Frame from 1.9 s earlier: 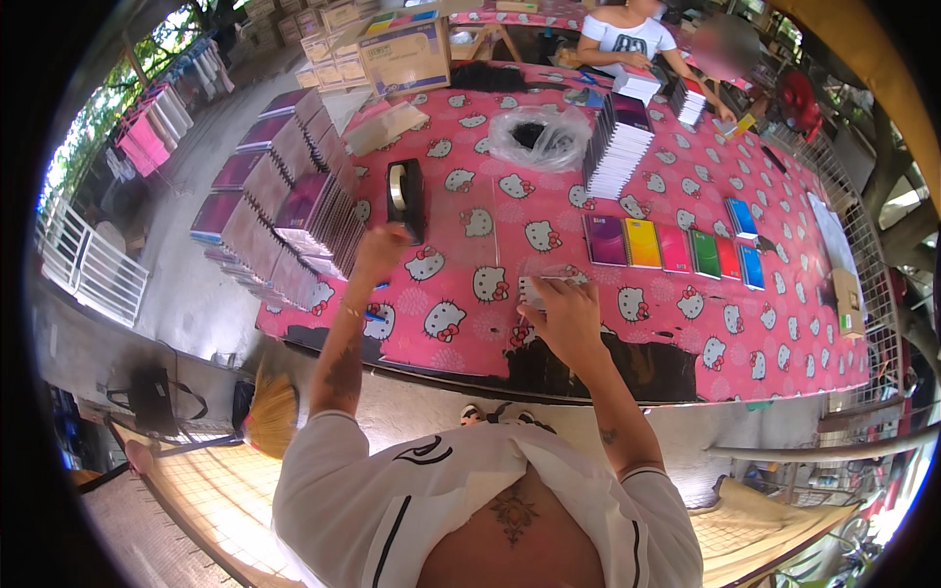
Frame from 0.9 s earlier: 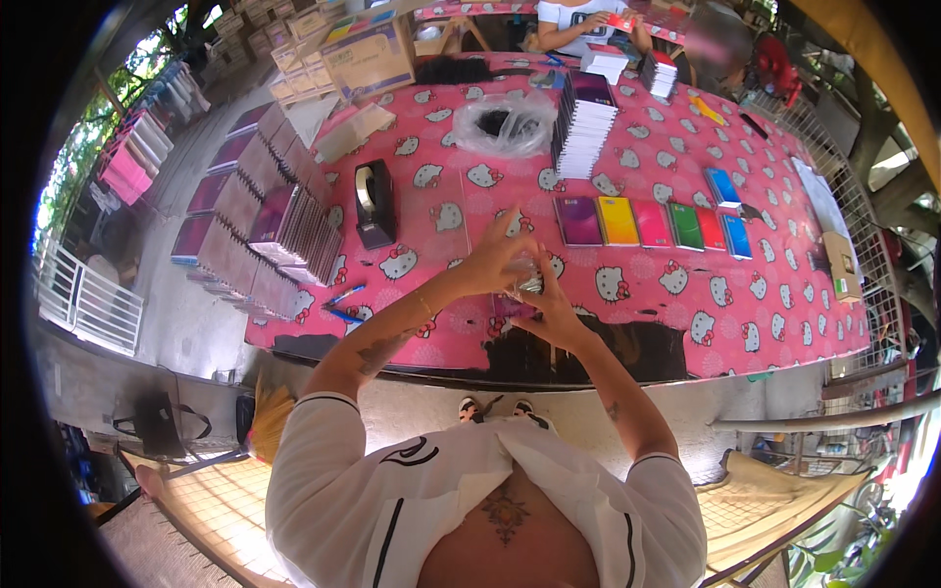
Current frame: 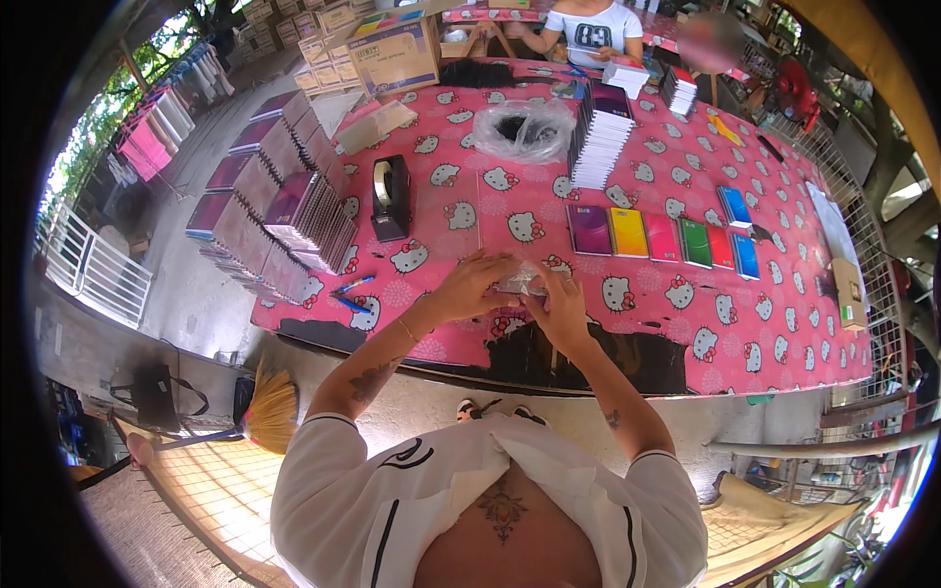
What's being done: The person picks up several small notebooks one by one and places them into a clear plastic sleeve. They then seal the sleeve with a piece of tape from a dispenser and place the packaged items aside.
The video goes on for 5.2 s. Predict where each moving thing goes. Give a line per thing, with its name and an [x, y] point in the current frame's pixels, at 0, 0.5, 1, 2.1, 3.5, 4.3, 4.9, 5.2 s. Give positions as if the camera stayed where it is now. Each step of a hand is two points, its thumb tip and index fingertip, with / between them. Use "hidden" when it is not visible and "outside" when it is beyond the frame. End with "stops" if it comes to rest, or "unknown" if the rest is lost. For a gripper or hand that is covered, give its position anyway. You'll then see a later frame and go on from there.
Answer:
plastic-wrapped notebook pack: [518, 281] [523, 281] [526, 280] [525, 279] [421, 226] [284, 180] stops
clear plastic sleeve: hidden hidden hidden hidden hidden hidden [621, 302] [745, 355]
left hand: [513, 305]/[520, 261] [513, 288]/[518, 277] [514, 265]/[511, 243] [524, 275]/[519, 263] [423, 257]/[405, 206] [372, 273]/[356, 259] [624, 306]/[629, 304] [721, 349]/[717, 345]
right hand: [524, 306]/[531, 268] [527, 304]/[529, 272] [534, 284]/[548, 259] [535, 283]/[545, 261] [530, 315]/[524, 307] [557, 342]/[554, 335] [655, 332]/[635, 317] [751, 365]/[754, 349]

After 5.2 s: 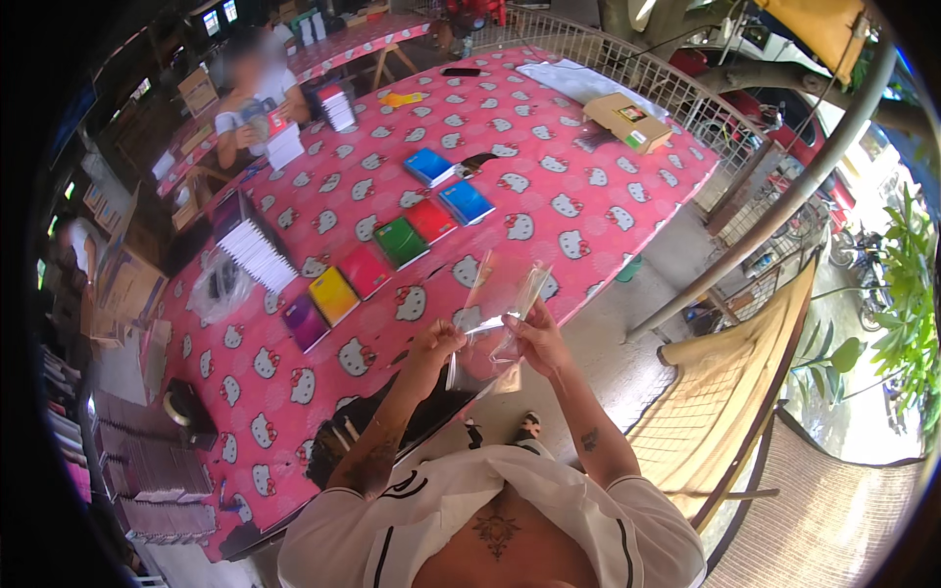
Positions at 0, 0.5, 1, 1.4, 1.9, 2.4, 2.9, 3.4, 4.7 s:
clear plastic sleeve: [497, 312] [601, 266] [619, 197] [615, 184] [623, 163] [553, 100] [526, 158] [407, 365] [287, 396]
left hand: [460, 334]/[455, 333] [573, 257]/[572, 239] [596, 191]/[593, 184] [604, 188]/[598, 184] [614, 159]/[607, 154] [546, 108]/[541, 107] [501, 167]/[495, 170] [405, 366]/[384, 361] [355, 449]/[342, 434]
right hand: [510, 317]/[512, 292] [632, 252]/[642, 228] [656, 178]/[656, 174] [653, 143]/[648, 160] [637, 136]/[628, 154] [642, 153]/[645, 161] [546, 144]/[537, 137] [390, 358]/[373, 362] [275, 404]/[254, 386]

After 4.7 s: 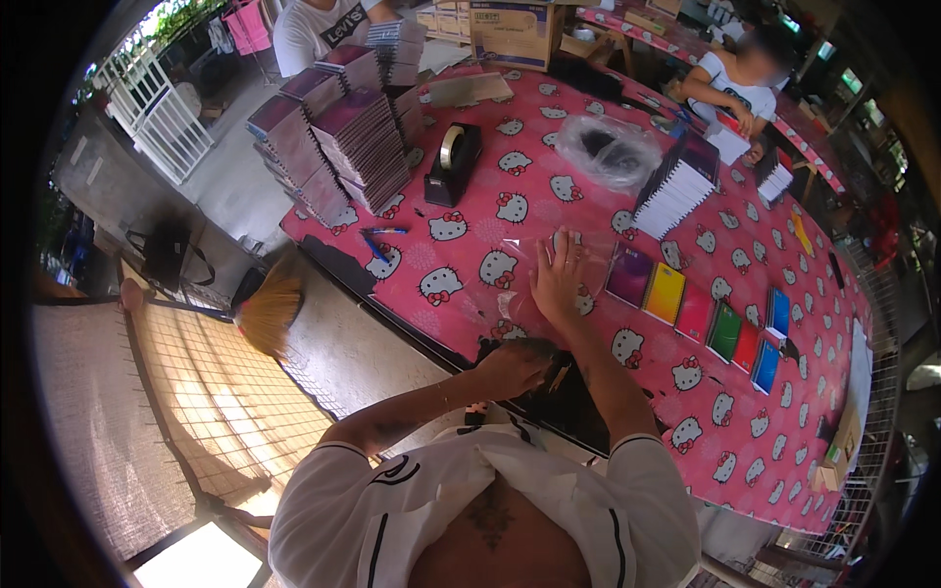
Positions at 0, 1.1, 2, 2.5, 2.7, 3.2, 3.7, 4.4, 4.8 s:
blue notebook: [766, 366] [766, 366] [761, 365] [733, 404] [702, 428] [707, 431] stops
green notebook: [723, 331] [723, 331] [723, 331] [734, 347] [712, 415] [707, 415] [711, 418] hidden hidden
yellow notebook: [665, 293] [665, 293] [665, 293] [665, 293] [665, 293] [647, 288] [735, 389] [709, 425] [710, 422]
pink notebook: [695, 312] [695, 312] [695, 312] [695, 312] [695, 312] [695, 312] [695, 312] [733, 358] [731, 371]
red notebook: [747, 347] [747, 347] [747, 347] [747, 347] [747, 347] [747, 347] [747, 347] [748, 352] [719, 428]
blue pens: [381, 241] [439, 281] stops
left hand: [540, 383]/[549, 363] [442, 294]/[431, 288] [711, 354]/[712, 335] [726, 351]/[724, 339] [707, 412]/[702, 398] [644, 276]/[648, 253] [735, 376]/[744, 363] [720, 360]/[716, 339] [635, 278]/[618, 255]
right hand: [533, 269]/[544, 240] [469, 335]/[476, 286] [761, 357]/[767, 340] [741, 398]/[746, 382] [723, 412]/[729, 398] [724, 419]/[733, 409] [724, 419]/[732, 409] [730, 358]/[741, 355] [736, 422]/[736, 414]

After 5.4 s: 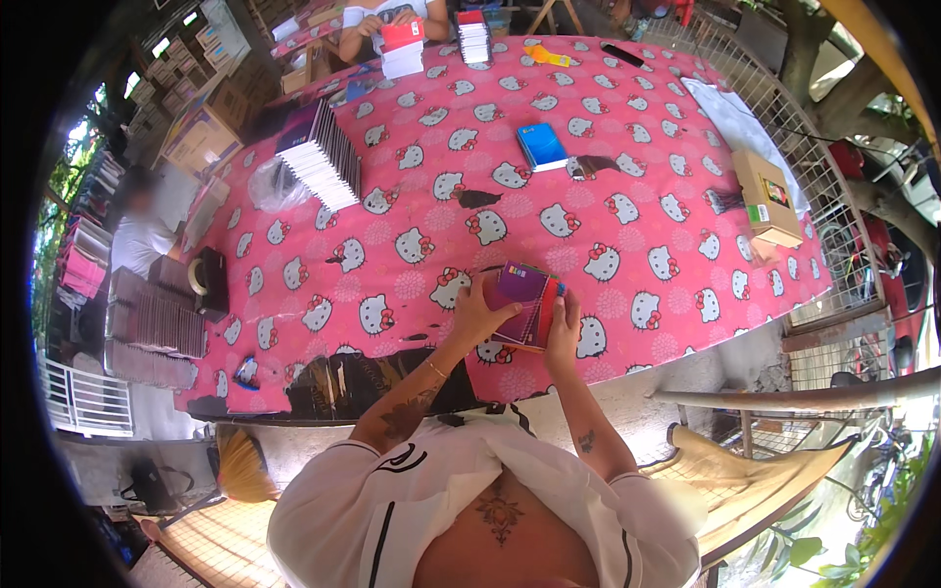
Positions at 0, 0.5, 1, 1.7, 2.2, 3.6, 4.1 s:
clear plastic sleeve: hidden hidden [277, 351] [277, 351] [277, 351] [310, 311] [302, 314]
blue notebook: [525, 319] [476, 320] [391, 378] [411, 377] [421, 372] [290, 316] [283, 317]
green notebook: hidden [477, 313] [383, 350] [416, 367] hidden hidden hidden
yellow notebook: [495, 308] [477, 307] [392, 328] [414, 362] hidden hidden hidden
pink notebook: [476, 277] [473, 302] [385, 324] [408, 359] hidden hidden hidden
red notebook: [545, 312] [479, 292] [404, 307] [418, 345] hidden hidden hidden
purple notebook: [519, 304] [476, 284] [375, 310] [413, 341] hidden hidden hidden
left hand: [512, 306]/[490, 285] [465, 338]/[458, 297] [377, 378]/[367, 311] [417, 384]/[406, 339] [423, 391]/[372, 333] [279, 302]/[284, 322] [262, 304]/[277, 319]
right hand: [546, 301]/[568, 288] [507, 315]/[511, 277] [396, 372]/[424, 320] [403, 383]/[425, 337] [405, 380]/[422, 334] [332, 345]/[330, 304] [310, 311]/[317, 306]

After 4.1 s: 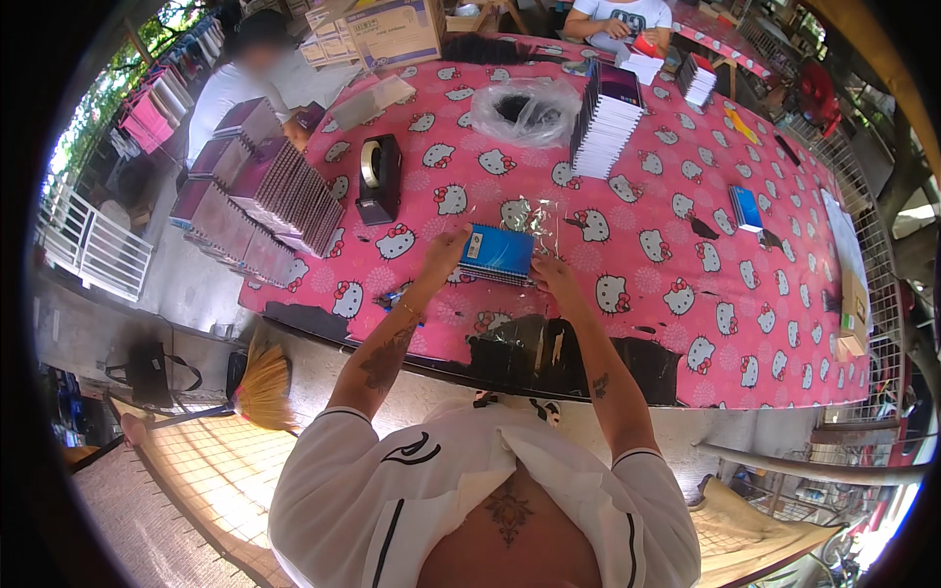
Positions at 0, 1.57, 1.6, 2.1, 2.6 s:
clear plastic sleeve: [515, 257] [508, 235] [512, 232] [519, 257] [507, 254]
left hand: [467, 226]/[463, 248] [502, 196]/[502, 193] [501, 196]/[502, 194] [493, 235]/[498, 230] [485, 252]/[492, 243]
right hand: [536, 259]/[530, 256] [467, 296]/[473, 264] [466, 297]/[471, 265] [475, 285]/[483, 254] [485, 282]/[496, 247]

